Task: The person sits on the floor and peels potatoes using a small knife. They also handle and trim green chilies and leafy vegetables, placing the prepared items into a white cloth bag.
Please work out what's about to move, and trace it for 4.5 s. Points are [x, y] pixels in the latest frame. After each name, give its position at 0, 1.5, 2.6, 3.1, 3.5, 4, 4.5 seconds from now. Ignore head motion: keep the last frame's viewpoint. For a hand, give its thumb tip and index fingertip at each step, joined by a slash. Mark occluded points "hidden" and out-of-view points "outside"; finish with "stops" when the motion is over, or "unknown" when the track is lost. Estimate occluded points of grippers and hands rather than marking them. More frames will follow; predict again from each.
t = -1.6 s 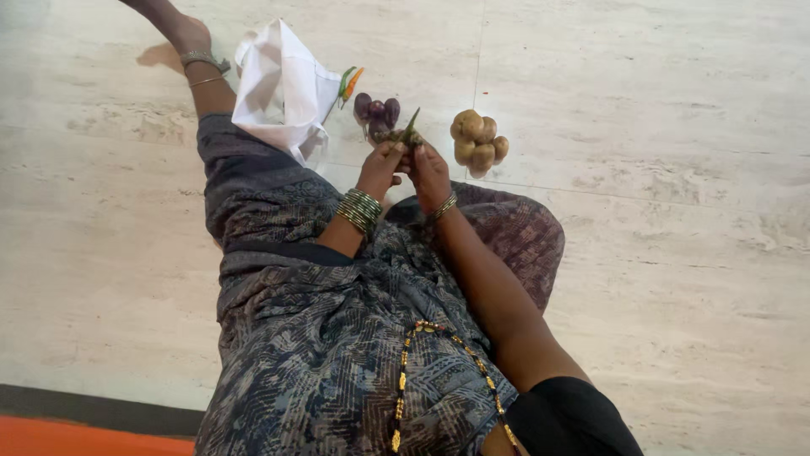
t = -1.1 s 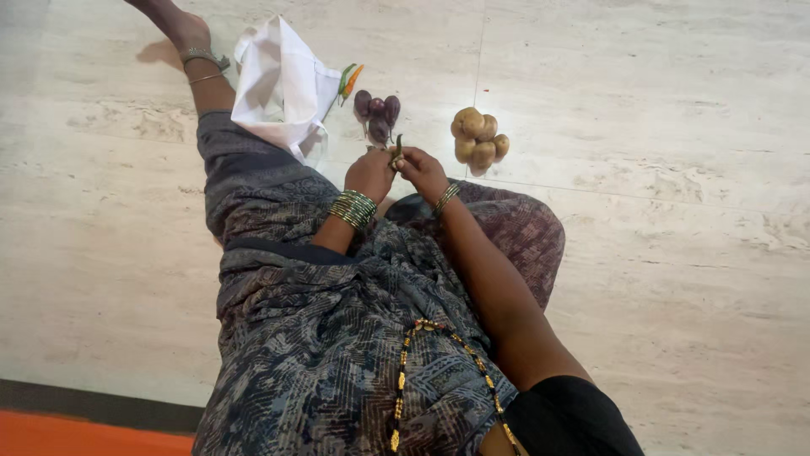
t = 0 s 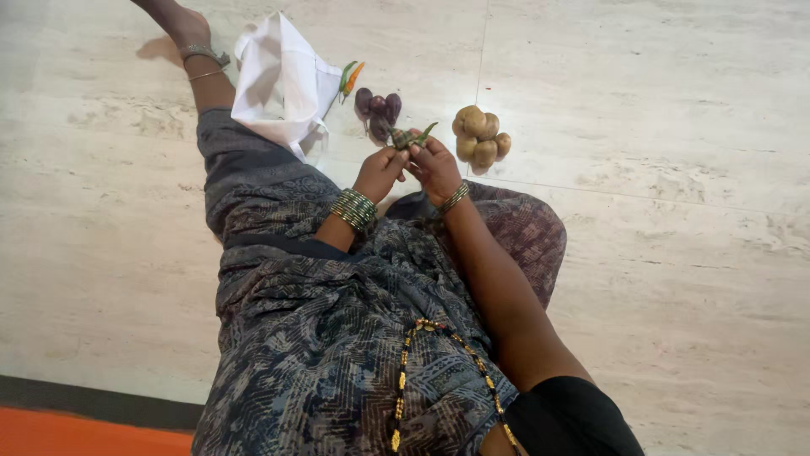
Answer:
green chili: [421, 136] [414, 132] [429, 140] [430, 139] [436, 143] [425, 135] [427, 149]
small dark patterned cloth: [404, 138] [431, 135] [437, 127] [427, 132] [452, 123] [411, 142] [439, 124]
left hand: [405, 154]/[406, 164] [405, 149]/[413, 169] [416, 146]/[421, 164] [420, 153]/[411, 149] [419, 154]/[427, 162] [417, 156]/[410, 151] [421, 165]/[410, 162]
right hand: [416, 148]/[412, 132] [445, 131]/[435, 128] [448, 130]/[442, 119] [432, 138]/[429, 132] [459, 129]/[456, 121] [420, 151]/[419, 142] [444, 132]/[441, 123]

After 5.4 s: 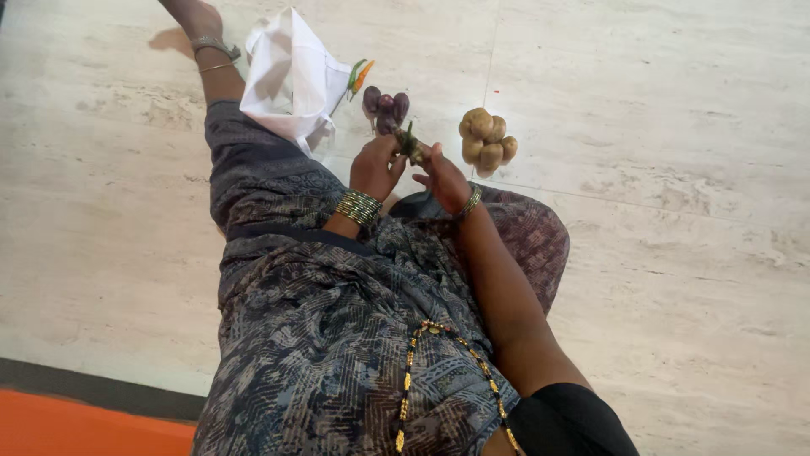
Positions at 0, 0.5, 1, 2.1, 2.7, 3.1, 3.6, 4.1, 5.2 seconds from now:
green chili: [408, 137] [428, 136] [433, 133] [438, 140] [431, 148] [430, 152] [435, 130] [439, 149] [430, 145]
small dark patterned cloth: [410, 147] [415, 143] [419, 141] [421, 140] [440, 131] [436, 132] [415, 141] [461, 120] [434, 130]
left hand: [404, 157]/[402, 143] [414, 163]/[411, 153] [416, 148]/[422, 160] [414, 149]/[415, 154] [421, 163]/[413, 158] [421, 163]/[414, 161] [416, 159]/[412, 159] [426, 166]/[420, 173] [418, 157]/[422, 169]
right hand: [433, 146]/[410, 140] [423, 153]/[418, 145] [428, 146]/[411, 136] [428, 149]/[423, 140] [445, 141]/[437, 132] [443, 139]/[435, 134] [423, 147]/[415, 142] [468, 127]/[458, 116] [439, 138]/[427, 135]

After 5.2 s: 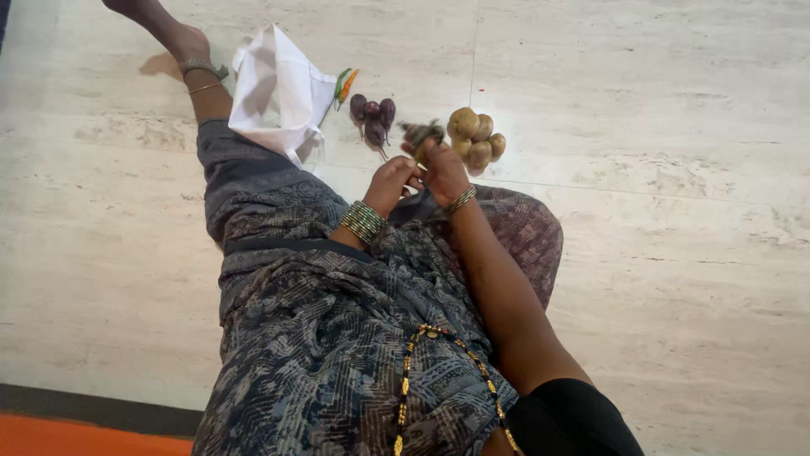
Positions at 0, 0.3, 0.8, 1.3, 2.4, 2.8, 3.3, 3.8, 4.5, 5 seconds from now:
green chili: [421, 148] [426, 133] [424, 148] [424, 149] [411, 183] [408, 182] hidden hidden [408, 187] [411, 186]
small dark patterned cloth: [424, 133] [413, 141] [434, 128] [433, 127] [404, 174] [409, 178] [410, 181] [403, 181] [413, 171] [423, 165]
left hand: [410, 161]/[416, 172] [404, 157]/[409, 172] [412, 163]/[413, 171] [415, 164]/[407, 163] [407, 188]/[408, 182] [404, 192]/[402, 187] [400, 196]/[397, 187] [399, 185]/[405, 198] [404, 195]/[399, 194] [404, 194]/[400, 194]
right hand: [430, 140]/[418, 138] [418, 146]/[408, 145] [439, 134]/[431, 127] [438, 131]/[428, 126] [398, 191]/[392, 180] [416, 185]/[414, 172] [409, 188]/[411, 186] [401, 186]/[399, 190] [412, 177]/[407, 175] [422, 167]/[419, 171]

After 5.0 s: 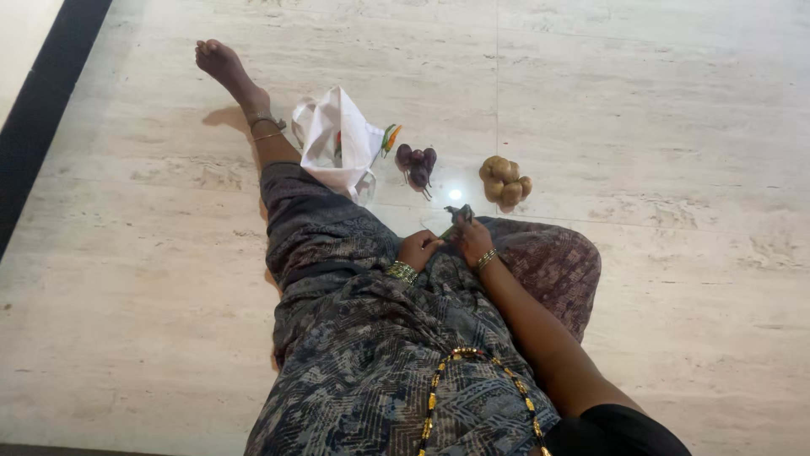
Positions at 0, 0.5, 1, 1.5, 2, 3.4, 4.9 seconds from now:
green chili: [447, 233] [447, 228] [448, 222] [439, 211] [437, 220] [443, 207] [447, 187]
small dark patterned cloth: [459, 214] [453, 219] [437, 227] [435, 210] [454, 203] [429, 212] [488, 172]
left hand: [440, 241]/[436, 241] [438, 236]/[440, 246] [435, 229]/[441, 242] [423, 223]/[422, 229] [427, 232]/[429, 236] [423, 223]/[419, 222] [435, 206]/[432, 200]
right hand: [459, 215]/[454, 219] [451, 219]/[447, 222] [438, 231]/[435, 236] [434, 216]/[431, 218] [448, 206]/[443, 203] [429, 219]/[424, 219] [483, 179]/[478, 175]

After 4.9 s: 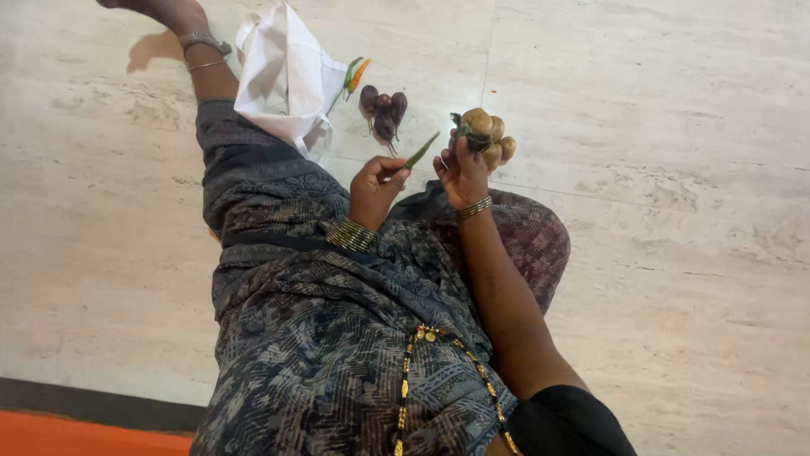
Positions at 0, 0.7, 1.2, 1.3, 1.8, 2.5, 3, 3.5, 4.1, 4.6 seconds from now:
green chili: [421, 151] [426, 143] [428, 160] [431, 158] [426, 143] [429, 150] [432, 163] [425, 146] [431, 164] [428, 153]
small dark patterned cloth: [470, 134] [412, 150] [439, 140] [445, 135] [410, 149] [414, 154] [441, 139] [423, 153] [440, 142] [442, 146]
left hand: [406, 172]/[404, 164] [408, 164]/[408, 154] [421, 171]/[422, 161] [421, 174]/[423, 163] [403, 169]/[404, 163] [407, 167]/[412, 169] [423, 176]/[421, 178] [411, 166]/[417, 165] [422, 177]/[424, 178] [414, 172]/[418, 174]
right hand: [464, 142]/[459, 137] [428, 168]/[409, 147] [452, 142]/[442, 134] [456, 138]/[446, 131] [417, 161]/[411, 153] [415, 164]/[408, 157] [449, 145]/[439, 139] [415, 165]/[408, 168] [446, 148]/[433, 139] [445, 155]/[437, 152]

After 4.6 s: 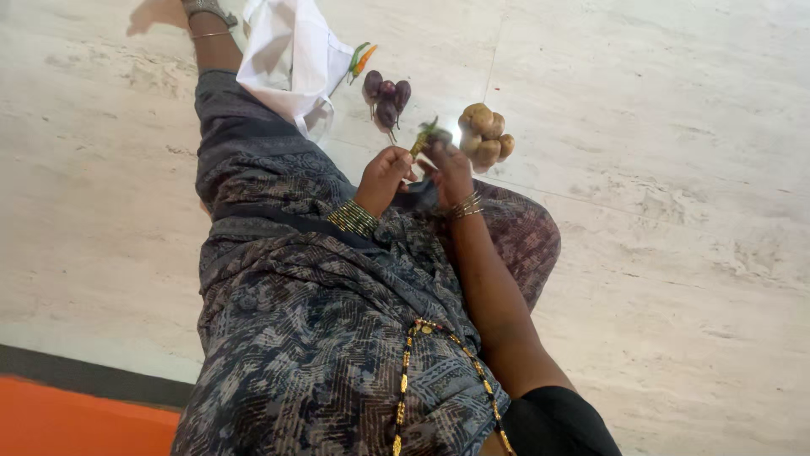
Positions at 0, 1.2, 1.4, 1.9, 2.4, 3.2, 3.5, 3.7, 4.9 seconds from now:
green chili: [421, 141] [408, 124] [405, 123] [430, 141] [423, 144] [428, 144] [427, 153] [419, 151] [418, 140]
small dark patterned cloth: [435, 134] [439, 125] [420, 140] [420, 144] [420, 137] [415, 142] [453, 128] [428, 136] [408, 147]
left hand: [406, 158]/[409, 162] [397, 148]/[398, 147] [395, 146]/[397, 144] [414, 164]/[410, 160] [405, 161]/[396, 154] [406, 166]/[403, 163] [413, 167]/[409, 163] [408, 166]/[402, 159] [400, 168]/[391, 159]
right hand: [437, 144]/[429, 140] [442, 140]/[440, 139] [423, 154]/[415, 146] [429, 145]/[416, 135] [423, 149]/[414, 137] [420, 155]/[412, 145] [458, 139]/[447, 134] [428, 146]/[418, 141] [410, 165]/[395, 157]

